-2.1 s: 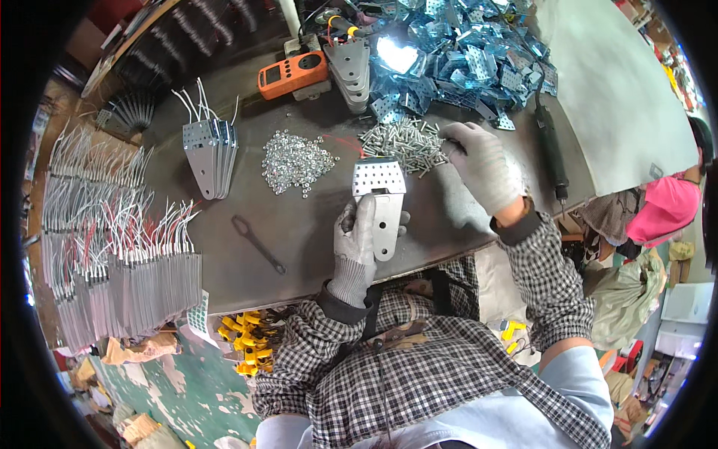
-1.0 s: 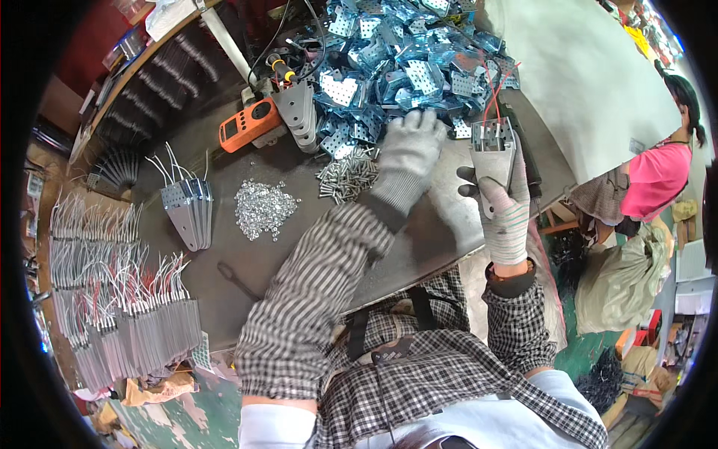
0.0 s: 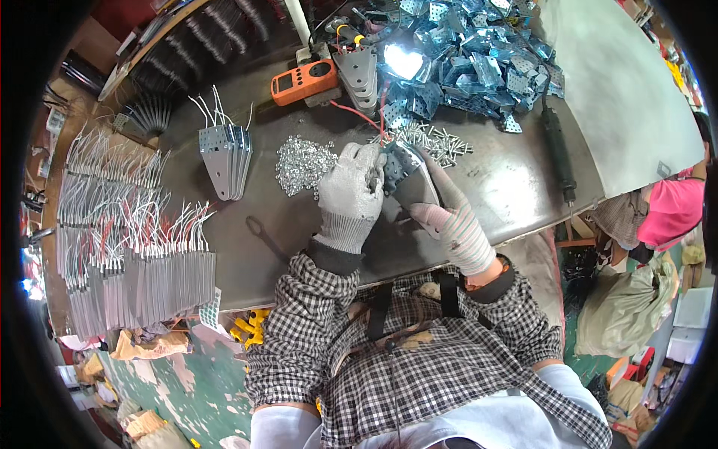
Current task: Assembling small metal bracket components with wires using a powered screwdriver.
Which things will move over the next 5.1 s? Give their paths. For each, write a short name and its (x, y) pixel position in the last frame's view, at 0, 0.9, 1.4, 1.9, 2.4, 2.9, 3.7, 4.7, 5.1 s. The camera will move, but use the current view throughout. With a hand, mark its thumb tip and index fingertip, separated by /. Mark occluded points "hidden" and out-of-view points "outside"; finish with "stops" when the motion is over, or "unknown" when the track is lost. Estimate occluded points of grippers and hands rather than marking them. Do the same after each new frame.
tapered metal plate with red wires: (421, 189) (384, 205) (384, 204) (384, 201) (388, 211) (388, 214) (386, 216) (380, 219) (377, 199)
dark green electric screwdriver: (558, 150) (558, 150) (558, 150) (558, 150) (566, 147) (491, 161) (471, 163) (466, 157) (487, 172)
blue perforated metal bracket: (398, 164) (372, 182) (374, 181) (374, 182) (375, 182) (374, 186) (371, 188) (359, 192) (380, 220)
left hand: (380, 168)/(379, 152) (340, 175)/(339, 174) (314, 192)/(312, 194) (373, 202)/(366, 193) (373, 204)/(375, 191) (374, 205)/(375, 192) (371, 206)/(368, 190) (348, 176)/(363, 194) (384, 239)/(376, 230)
right hand: (423, 208)/(421, 150) (393, 232)/(384, 183) (393, 232)/(386, 182) (393, 235)/(395, 178) (560, 157)/(571, 150) (510, 139)/(501, 127) (491, 143)/(485, 137) (499, 145)/(481, 129) (512, 152)/(499, 136)

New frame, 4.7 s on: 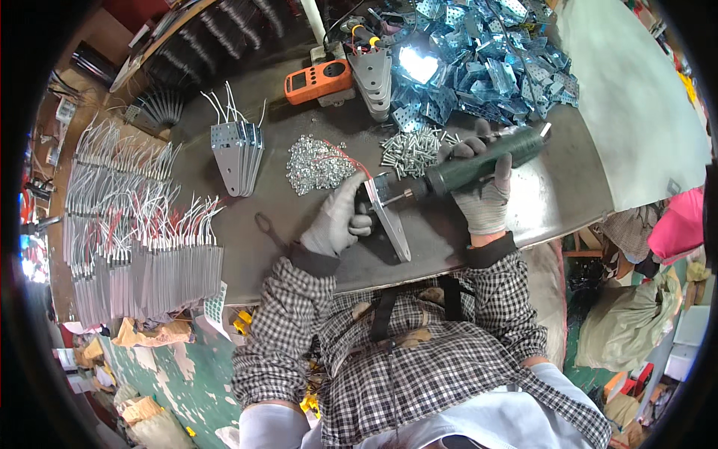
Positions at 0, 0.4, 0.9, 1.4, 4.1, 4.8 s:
tapered metal plate with red wires: (389, 221) (387, 201) (395, 204) (394, 198) (396, 226) (288, 145)
dark green electric screwdriver: (477, 165) (497, 181) (488, 178) (483, 180) (465, 179) (568, 152)
blue perforated metal bracket: (370, 193) (390, 222) (398, 219) (395, 223) hidden hidden
left hand: (360, 177)/(374, 195) (392, 241)/(385, 232) (405, 233)/(394, 190) (356, 168)/(354, 161) (377, 204)/(381, 183) (318, 160)/(280, 116)
right hand: (510, 154)/(494, 137) (524, 162)/(511, 145) (514, 161)/(503, 144) (509, 161)/(497, 146) (506, 153)/(482, 118) (565, 161)/(581, 141)

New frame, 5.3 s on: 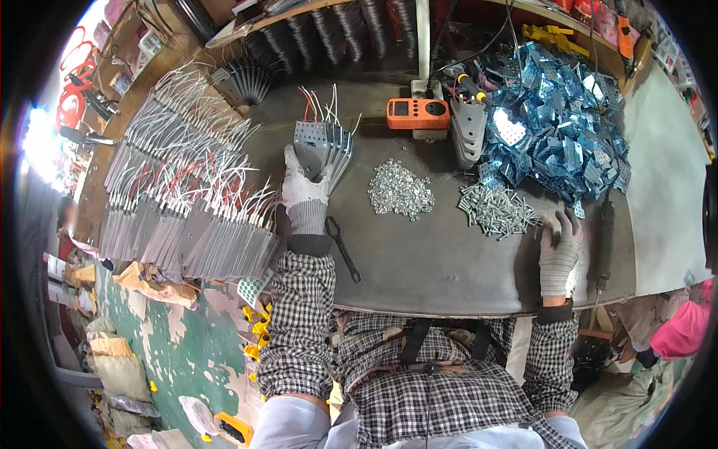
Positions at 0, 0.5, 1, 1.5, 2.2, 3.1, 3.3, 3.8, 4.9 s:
tapered metal plate with white wires: hidden hidden hidden (441, 251) (423, 272) (418, 249) (424, 251) (438, 258) (558, 252)
blue perforated metal bracket: hidden hidden hidden (516, 169) (422, 245) (416, 219) (420, 220) (435, 222) hidden
left hand: (329, 169)/(287, 144) (331, 235)/(310, 199) (222, 236)/(224, 211) (433, 236)/(451, 231) (421, 249)/(432, 249) (415, 232)/(420, 227) (415, 236)/(422, 232) (431, 237)/(440, 236) (477, 177)/(468, 174)
right hand: (550, 227)/(560, 211) (553, 235)/(561, 218) (550, 209)/(553, 194) (529, 167)/(524, 168) (457, 228)/(462, 216) (454, 209)/(457, 200) (449, 224)/(449, 215) (449, 228)/(450, 218) (557, 255)/(567, 227)

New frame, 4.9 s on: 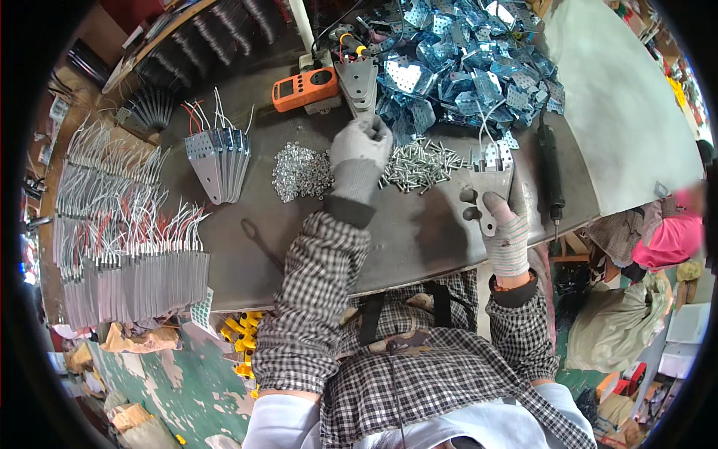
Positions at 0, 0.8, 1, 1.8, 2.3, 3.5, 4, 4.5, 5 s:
tapered metal plate with white wires: (491, 191) (442, 206) (435, 214) (393, 218) (393, 219) (379, 222) (380, 217) (383, 229) (381, 231)
dark green electric screwdriver: (551, 168) (551, 168) (551, 168) (551, 168) (551, 168) (551, 168) (551, 168) (556, 160) (486, 189)
blue perforated metal bracket: hidden (378, 226) (378, 227) (375, 202) (378, 199) (370, 202) stops
left hand: (384, 134)/(375, 133) (374, 204)/(372, 177) (372, 228)/(353, 220) (353, 204)/(353, 201) (363, 194)/(363, 190) (327, 192)/(331, 196) (372, 220)/(367, 211) stops
right hand: (491, 195)/(496, 161) (449, 216)/(448, 170) (443, 227)/(441, 177) (394, 239)/(393, 187) (392, 239)/(394, 187) (386, 250)/(391, 196) (386, 250)/(391, 198) (548, 178)/(563, 165) (510, 170)/(500, 155)

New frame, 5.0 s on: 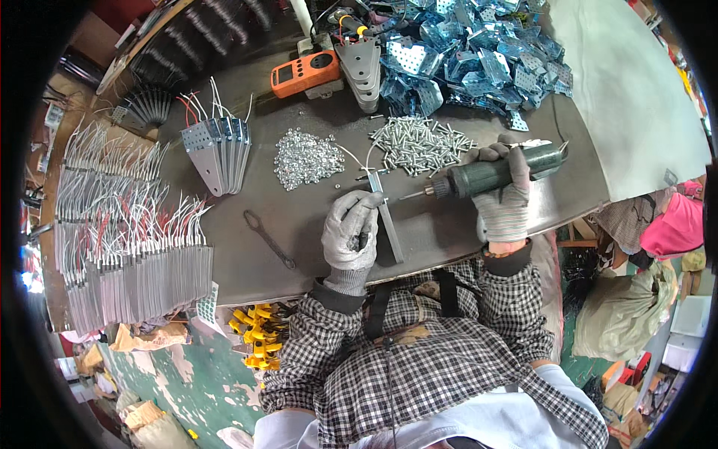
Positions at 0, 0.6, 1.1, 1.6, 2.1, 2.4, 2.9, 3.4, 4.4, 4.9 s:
tapered metal plate with white wires: (387, 219) (385, 218) (386, 220) (377, 213) (408, 188) (374, 201) (387, 200) stops
dark green electric screwdriver: (496, 173) (477, 172) (474, 174) (470, 174) (474, 169) (474, 177) (489, 178) (480, 176) stops
blue perforated metal bracket: (374, 185) (372, 185) (374, 189) (366, 186) (376, 199) (382, 207) (392, 219) stops
left hand: (372, 210)/(376, 195) (369, 208)/(371, 195) (373, 214)/(363, 193) (390, 218)/(369, 188) (416, 196)/(399, 175) (348, 177)/(364, 186) (397, 238)/(383, 223) (388, 217)/(376, 181) (378, 213)/(372, 201) (370, 205)/(374, 204)
right hand: (520, 153)/(509, 137) (499, 151)/(491, 139) (496, 152)/(489, 144) (495, 151)/(485, 138) (494, 144)/(487, 127) (506, 152)/(490, 136) (513, 157)/(503, 139) (502, 156)/(491, 139) (501, 158)/(490, 142) (502, 159)/(492, 146)

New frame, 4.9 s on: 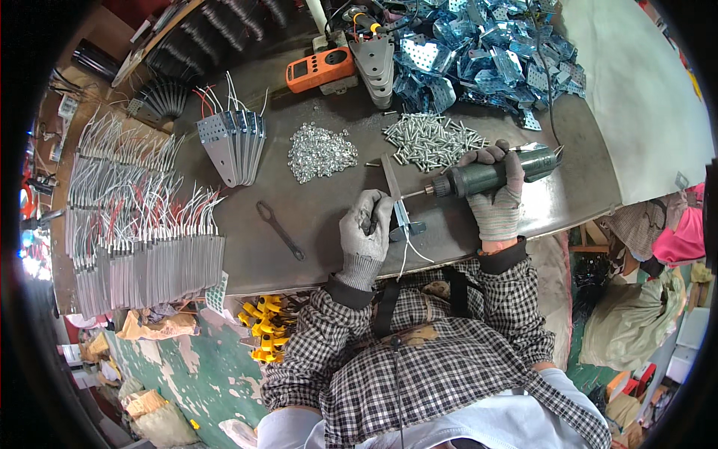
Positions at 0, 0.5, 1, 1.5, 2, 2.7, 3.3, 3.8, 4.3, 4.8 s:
tapered metal plate with white wires: (396, 193) (390, 192) (392, 189) (387, 222) (216, 148) (226, 161) (226, 154) (204, 115) (185, 88) (177, 87)
dark green electric screwdriver: (491, 174) (498, 161) (513, 148) (591, 121) (568, 151) (568, 151) (568, 151) hidden hidden hidden
stack of wired metal bracket assemblies: (233, 146) (233, 146) (233, 146) (233, 146) (233, 146) (237, 149) (225, 146) (201, 109) (184, 85) (178, 85)
left hand: (382, 199)/(386, 199) (378, 194)/(383, 191) (364, 200)/(368, 189) (362, 229)/(371, 183) (233, 149)/(184, 145) (261, 182)/(222, 180) (265, 173)/(240, 184) (235, 129)/(220, 141) (205, 108)/(200, 115) (196, 109)/(192, 117)
right hand: (513, 157)/(504, 144) (510, 150)/(504, 141) (491, 147)/(469, 108) (578, 141)/(585, 129) (531, 148)/(539, 124) (415, 169)/(414, 123) (222, 140)/(210, 104) (199, 99)/(192, 80) (180, 79)/(177, 65) (182, 82)/(174, 65)

